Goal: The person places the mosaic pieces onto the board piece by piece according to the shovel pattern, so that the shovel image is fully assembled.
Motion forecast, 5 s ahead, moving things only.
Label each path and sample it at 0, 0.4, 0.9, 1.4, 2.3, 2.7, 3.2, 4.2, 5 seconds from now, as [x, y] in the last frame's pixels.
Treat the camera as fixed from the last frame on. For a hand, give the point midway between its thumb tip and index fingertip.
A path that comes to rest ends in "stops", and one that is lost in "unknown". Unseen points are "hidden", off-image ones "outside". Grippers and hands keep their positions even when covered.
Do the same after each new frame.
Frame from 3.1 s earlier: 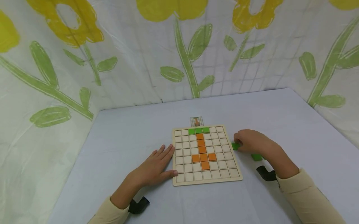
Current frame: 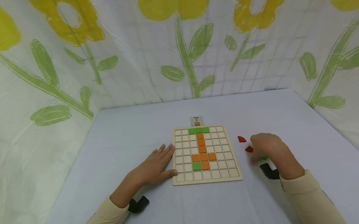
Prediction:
green square tile: [264, 158] [238, 155] [237, 153] [232, 155] [213, 165] stops
green square tile: hidden hidden hidden hidden [246, 153] [246, 153] [246, 153] [240, 149] [205, 175]
red quarter-circle tile: [242, 139] [242, 139] [242, 139] [242, 139] [242, 139] [242, 139] [237, 144] [235, 146] [235, 146]
right hand: [253, 156] [241, 157] [239, 154] [234, 158] [215, 167] [239, 143] [234, 149] [236, 150] [205, 178]

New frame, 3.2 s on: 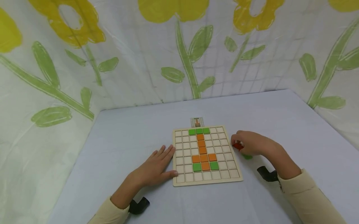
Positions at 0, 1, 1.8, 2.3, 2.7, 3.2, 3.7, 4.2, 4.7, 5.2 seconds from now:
green square tile: [247, 156] [240, 150] [206, 176] stops
red quarter-circle tile: [237, 145] [235, 147] [235, 147] [235, 147] [237, 149] [236, 148] [232, 153] [205, 178] [198, 176] [198, 176]
right hand: [235, 150] [236, 151] [206, 179] unknown

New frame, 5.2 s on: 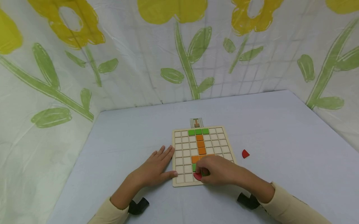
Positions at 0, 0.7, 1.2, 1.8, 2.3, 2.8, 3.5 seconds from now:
red quarter-circle tile: [245, 154] [245, 154] [245, 154] [245, 154] [244, 161] [234, 167] [218, 176]
right hand: [198, 179] [198, 178] [202, 176] [244, 155] [246, 164] [243, 165] [217, 179]

